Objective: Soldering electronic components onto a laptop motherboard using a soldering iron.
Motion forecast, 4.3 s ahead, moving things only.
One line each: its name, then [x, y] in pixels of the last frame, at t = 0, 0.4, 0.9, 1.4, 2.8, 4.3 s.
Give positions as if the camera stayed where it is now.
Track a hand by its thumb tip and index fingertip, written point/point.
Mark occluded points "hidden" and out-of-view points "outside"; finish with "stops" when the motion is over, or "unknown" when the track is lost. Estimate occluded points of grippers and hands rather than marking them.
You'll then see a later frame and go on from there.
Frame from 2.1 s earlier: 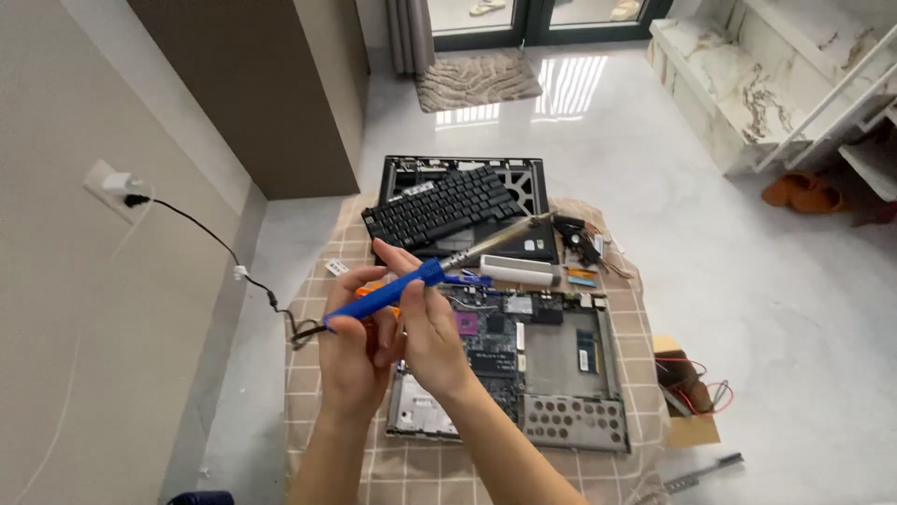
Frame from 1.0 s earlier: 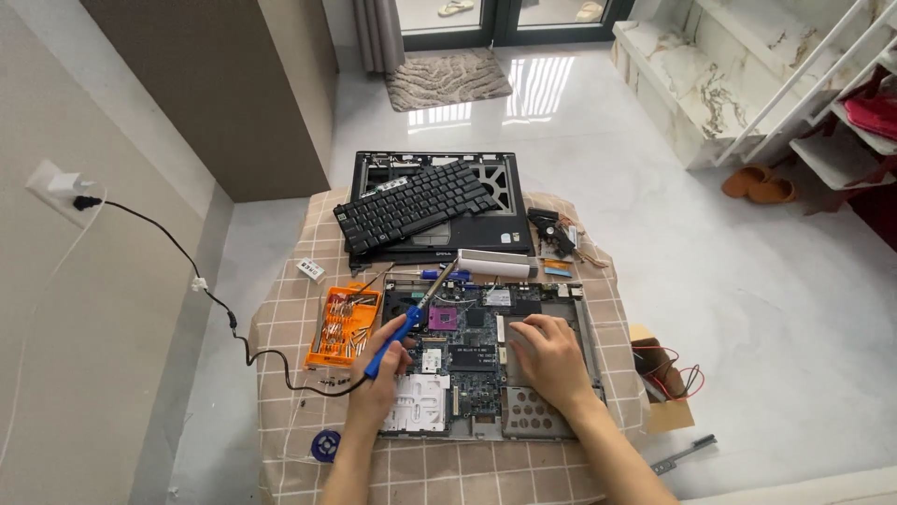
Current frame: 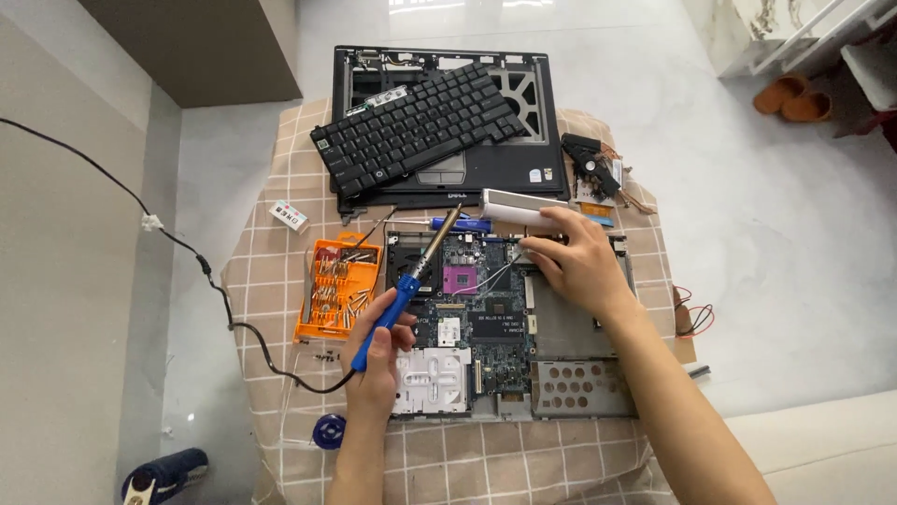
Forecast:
blue-handled soldering iron: [406, 288] [425, 296] [380, 300] [312, 322] [399, 340] [495, 296]
blue spool of solder wire: [329, 431] [329, 431] [329, 431] hidden hidden [540, 382]
left hand: [383, 327]/[394, 297] [400, 336]/[412, 301] [349, 356]/[368, 315] [263, 396]/[289, 341] [405, 434]/[391, 414] [544, 373]/[517, 354]
right hand: [529, 252]/[523, 244] [527, 321]/[524, 290] [473, 244]/[468, 205] [451, 242]/[449, 235] [492, 382]/[488, 378] [554, 358]/[549, 352]

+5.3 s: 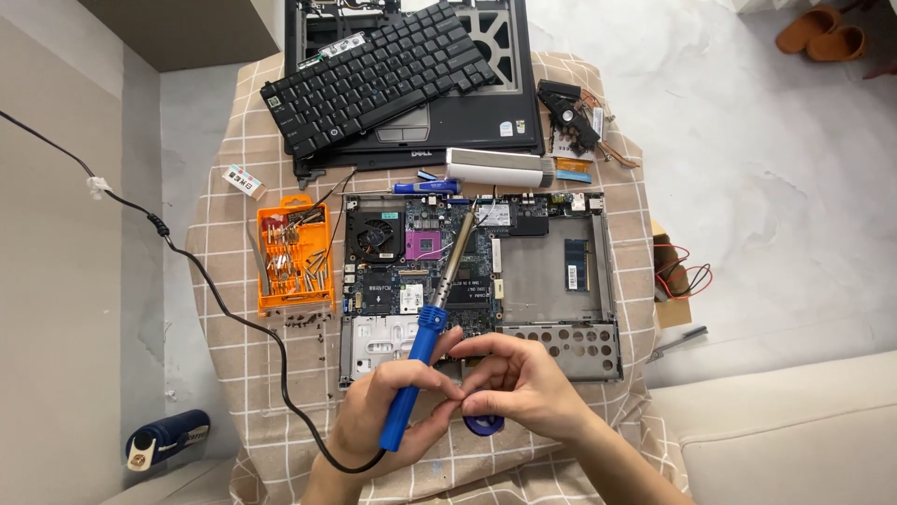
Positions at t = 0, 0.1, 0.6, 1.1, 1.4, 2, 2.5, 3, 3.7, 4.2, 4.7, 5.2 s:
blue-handled soldering iron: [433, 318] [436, 317] [403, 304] [408, 317] [369, 313] [354, 389] [317, 377] [311, 367] [283, 371] [250, 374] [152, 408] [349, 306]
blue spool of solder wire: [484, 419] [485, 419] [505, 376] [511, 393] [526, 392] [585, 361] hidden hidden hidden hidden hidden hidden
white and silver oblong device: [499, 167] [499, 167] [499, 167] [499, 167] [499, 167] [499, 167] [499, 167] [496, 172] [475, 118] [715, 195] [683, 304] [683, 304]
left hand: [457, 406]/[439, 381] [458, 397]/[434, 379] [441, 382]/[408, 371] [440, 388]/[419, 384] [417, 389]/[382, 380] [279, 447]/[316, 398] [261, 446]/[280, 407] [259, 436]/[286, 397] [230, 441]/[258, 400] [201, 445]/[221, 406] outside/[123, 453] [391, 372]/[368, 346]
right hand: [462, 407]/[451, 354] [465, 408]/[452, 359] [466, 366]/[470, 376] [462, 388]/[467, 384] [477, 388]/[482, 383] [544, 344]/[547, 343] [641, 203]/[637, 215] [510, 191]/[553, 189] [495, 139]/[528, 134] [711, 219]/[761, 233] [698, 260]/[711, 284] [374, 309]/[399, 356]

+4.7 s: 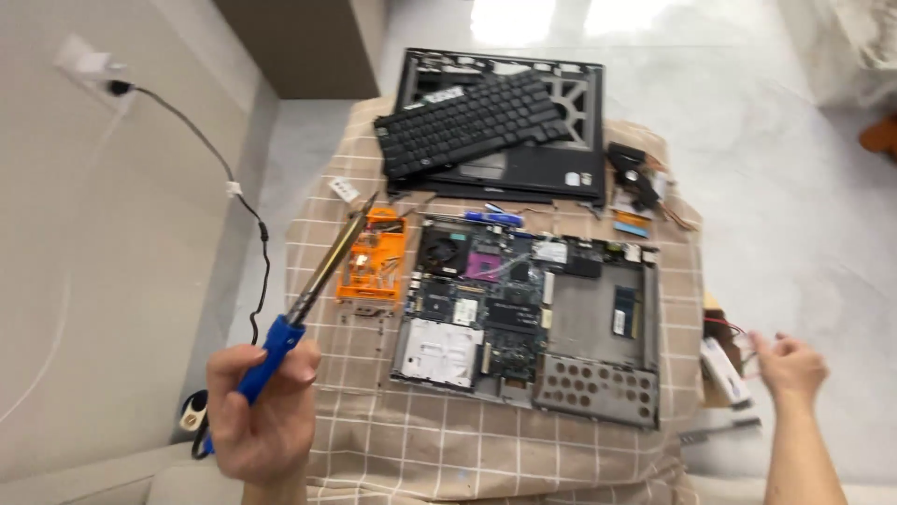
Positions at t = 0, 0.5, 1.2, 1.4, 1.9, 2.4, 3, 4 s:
blue-handled soldering iron: [285, 334] [437, 290] [195, 294] [251, 262] [440, 241] [514, 246] [556, 241] [569, 292]
blue spool of solder wire: hidden hidden hidden hidden [567, 285] [642, 298] hidden hidden
small white box of rosin flux: [345, 189] [345, 189] [334, 164] [366, 187] [509, 277] [565, 289] [597, 300] [610, 289]
left hand: [235, 398]/[260, 361] [461, 350]/[446, 325] [243, 350]/[248, 339] [326, 322]/[302, 309] [512, 305]/[469, 311] [565, 314]/[529, 311] [596, 317]/[557, 312] [578, 301]/[568, 296]
right hand: [754, 335]/[768, 362] [456, 297]/[466, 342] [316, 176]/[316, 166] [346, 175]/[361, 173] [526, 260]/[537, 279] [605, 263]/[602, 296] [595, 324]/[606, 283] [637, 282]/[644, 262]

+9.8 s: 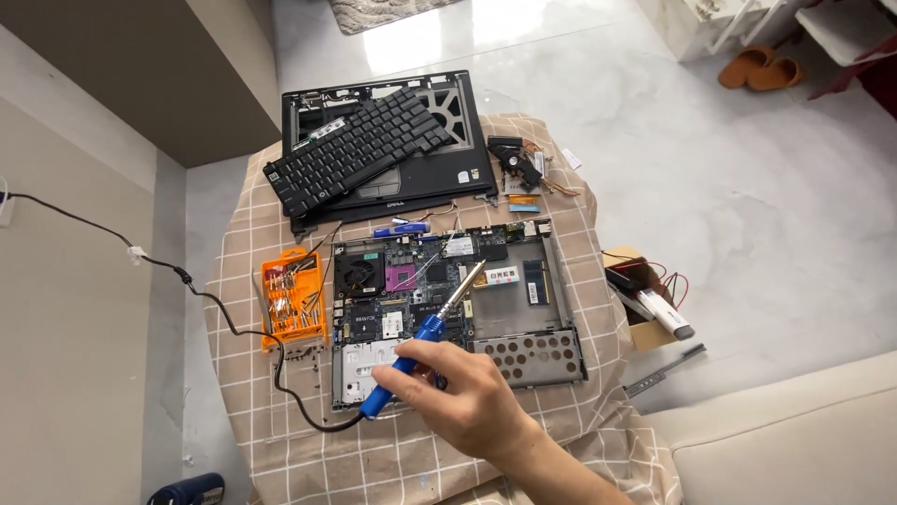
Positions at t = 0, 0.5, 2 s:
blue-handled soldering iron: [432, 328] [445, 358] [442, 278]
right hand: [412, 369]/[380, 369] [413, 411]/[425, 413] [585, 444]/[629, 447]

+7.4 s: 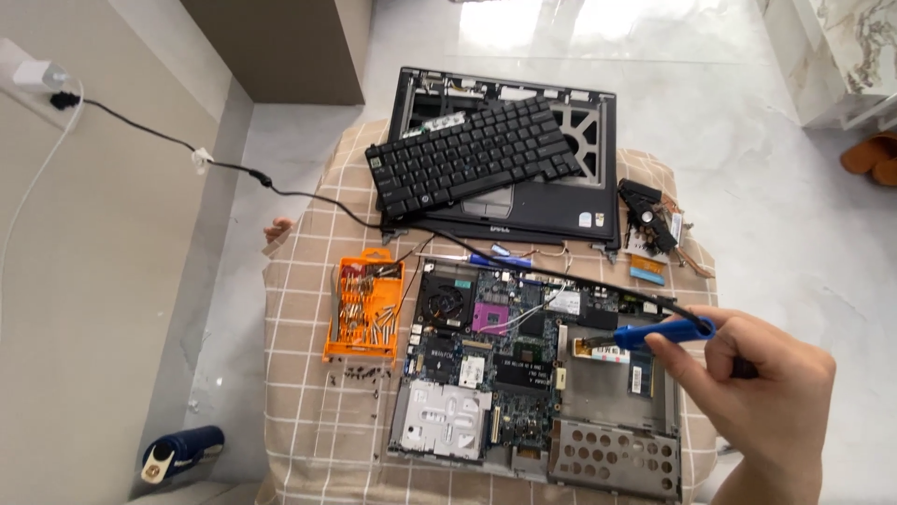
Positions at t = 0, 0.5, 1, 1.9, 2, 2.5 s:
blue-handled soldering iron: [634, 337] [628, 353] [626, 363] [640, 365] [652, 366] [634, 352]
right hand: [661, 336]/[733, 393] [659, 356]/[730, 416] [650, 353]/[726, 422] [650, 365]/[712, 411] [650, 361]/[714, 407] [659, 367]/[715, 394]

